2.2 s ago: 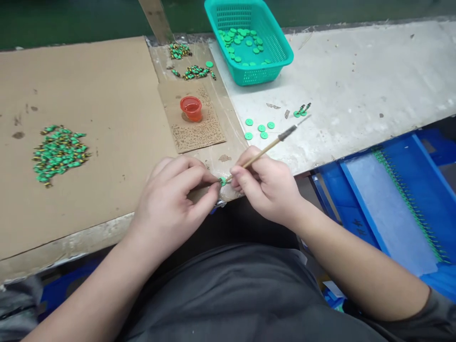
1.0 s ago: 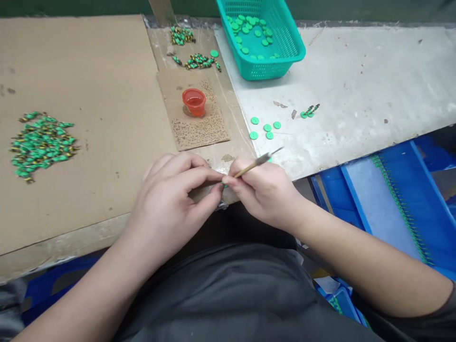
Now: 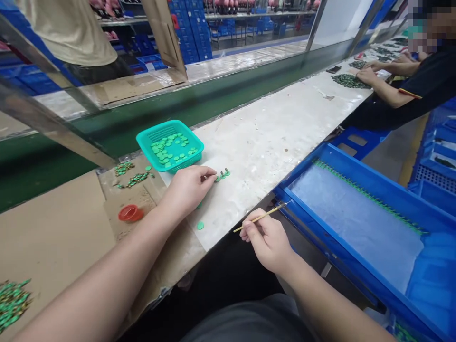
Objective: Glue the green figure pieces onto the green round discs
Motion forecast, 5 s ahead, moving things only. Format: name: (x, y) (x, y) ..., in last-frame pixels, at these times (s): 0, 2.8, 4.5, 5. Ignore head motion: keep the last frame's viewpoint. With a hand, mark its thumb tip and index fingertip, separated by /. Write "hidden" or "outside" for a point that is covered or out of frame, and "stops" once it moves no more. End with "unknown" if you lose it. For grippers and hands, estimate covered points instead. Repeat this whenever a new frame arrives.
wooden glue applicator stick with needle tip: (259, 218) (91, 229) (81, 198) (94, 199)
green round disc: hidden (151, 264) (150, 265) (141, 265)
left hand: (214, 176)/(217, 177) (135, 307)/(147, 280) (139, 307)/(148, 280) (130, 301)/(142, 277)
right hand: (244, 223)/(244, 231) (88, 243)/(100, 248) (75, 213)/(88, 223) (81, 214)/(102, 222)

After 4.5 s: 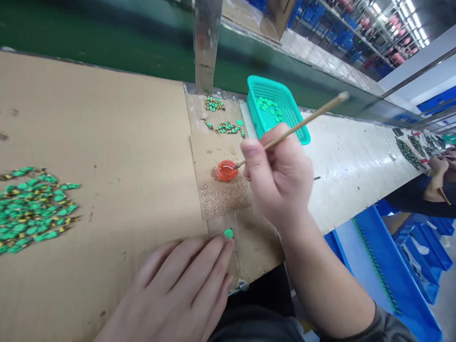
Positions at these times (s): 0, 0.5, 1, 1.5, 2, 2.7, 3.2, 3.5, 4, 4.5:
wooden glue applicator stick with needle tip: (289, 132) (262, 135) (318, 240) (298, 244) (295, 240) (278, 267) (263, 273) (274, 280) (294, 293) outside
green round disc: (229, 234) (228, 233) (230, 232) (230, 231) (230, 231) (235, 240) (231, 248) (234, 244) stops
left hand: (226, 285)/(234, 255) (229, 276)/(234, 249) (223, 283)/(233, 259) (227, 280)/(233, 260) (227, 283)/(233, 260) (228, 278)/(239, 257) outside/(198, 307) unknown
right hand: (250, 141)/(254, 164) (230, 142)/(245, 167) (269, 233)/(270, 248) (249, 243)/(256, 262) (251, 241)/(257, 257) (249, 250)/(243, 255) (239, 270)/(238, 272) (243, 279)/(246, 273) (262, 282)/(262, 292) unknown

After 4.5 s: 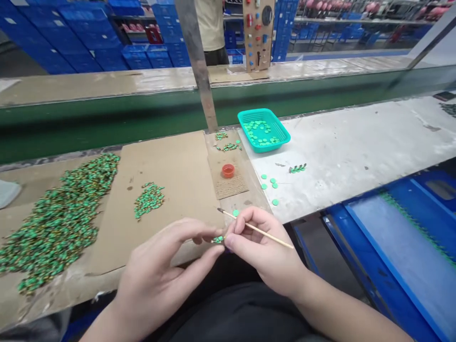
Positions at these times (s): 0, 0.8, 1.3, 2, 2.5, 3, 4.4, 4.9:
wooden glue applicator stick with needle tip: (255, 228) (263, 186) (259, 186) (266, 192) (260, 193) (263, 191) (252, 180) (253, 185)
small green and gold figure: (219, 239) (235, 207) (236, 207) (241, 209) hidden hidden (240, 212) (241, 210)
left hand: (215, 244)/(214, 235) (231, 208)/(233, 210) (232, 209)/(235, 209) (236, 213)/(239, 212) (239, 211)/(239, 211) (237, 212)/(239, 212) stops
right hand: (214, 249)/(237, 235) (257, 198)/(259, 190) (252, 201)/(252, 204) (249, 205)/(250, 210) (243, 204)/(245, 212) (242, 205)/(242, 211) (236, 202)/(240, 211) (239, 196)/(244, 205)

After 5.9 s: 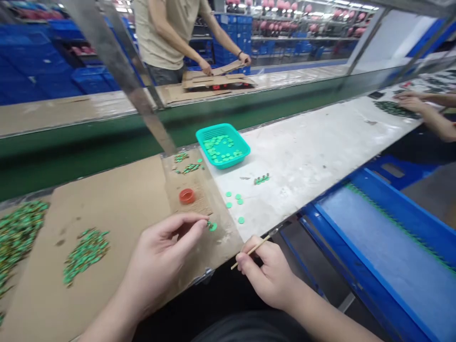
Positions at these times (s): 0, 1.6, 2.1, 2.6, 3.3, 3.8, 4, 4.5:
wooden glue applicator stick with needle tip: (252, 251) (267, 232) (253, 211) (221, 189) (187, 175) (186, 177) (192, 180) (206, 218)
green round disc: (213, 227) (253, 186) stops
small green and gold figure: (209, 223) (254, 182) stops
green round disc: (240, 201) (204, 247) (198, 246) (198, 241) stops
left hand: (209, 220)/(207, 224) (198, 241)/(207, 250) (181, 258)/(191, 249) (191, 265)/(203, 249) (188, 264)/(196, 253) (191, 264)/(195, 253) (192, 264)/(197, 247) (192, 269)/(198, 253)
right hand: (239, 254)/(242, 268) (264, 236)/(246, 227) (253, 201)/(242, 209) (208, 188)/(212, 193) (174, 185)/(182, 193) (172, 185)/(180, 193) (174, 193)/(179, 200) (189, 223)/(188, 229)

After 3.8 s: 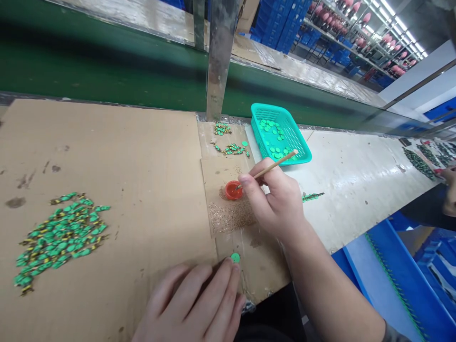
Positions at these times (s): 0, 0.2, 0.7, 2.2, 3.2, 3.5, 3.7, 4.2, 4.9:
wooden glue applicator stick with needle tip: (267, 170) (304, 189) (289, 244) (299, 271) (264, 164) (291, 181) (271, 207) (268, 217) (296, 265)
left hand: (235, 292)/(238, 275) (237, 293)/(243, 268) (239, 302)/(242, 275) (237, 298)/(242, 284) (236, 297)/(244, 272) (236, 298)/(242, 278) (237, 300)/(243, 273) (238, 301)/(242, 276) (238, 299)/(241, 286)
right hand: (241, 173)/(249, 190) (258, 194)/(262, 207) (251, 237)/(255, 249) (257, 260)/(259, 274) (239, 172)/(249, 187) (256, 184)/(260, 201) (243, 212)/(252, 231) (243, 219)/(248, 235) (259, 261)/(262, 277)

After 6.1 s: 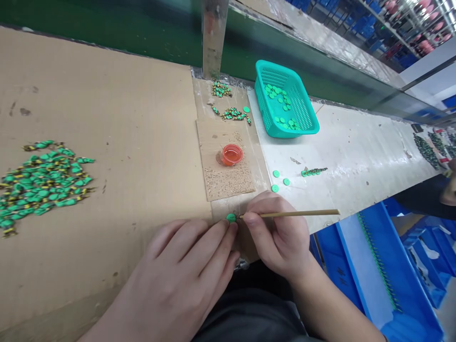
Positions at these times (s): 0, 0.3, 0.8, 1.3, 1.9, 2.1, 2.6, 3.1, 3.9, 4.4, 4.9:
wooden glue applicator stick with needle tip: (287, 215) (287, 213) (282, 222) (289, 227) (328, 226) (313, 245) (275, 257) (273, 268) (307, 333) (342, 307) (326, 286)
green round disc: (231, 218) (231, 217) (230, 217) (232, 218) (232, 218) (235, 223) (234, 243) (234, 244) (255, 257) (281, 272) (281, 272)
small green and gold figure: hidden hidden hidden hidden hidden hidden hidden outside outside (268, 341) (254, 328)
left hand: (228, 255)/(234, 242) (226, 255)/(233, 242) (227, 254)/(234, 244) (230, 254)/(236, 241) (234, 251)/(240, 226) (233, 253)/(237, 238) (232, 290)/(234, 275) outside unknown
right hand: (246, 216)/(247, 222) (247, 215)/(246, 223) (235, 218)/(248, 233) (248, 223)/(245, 226) (281, 216)/(275, 218) (279, 225)/(268, 228) (239, 237)/(234, 242) (238, 252)/(244, 247) outside outside/(283, 295) (298, 253)/(289, 230)

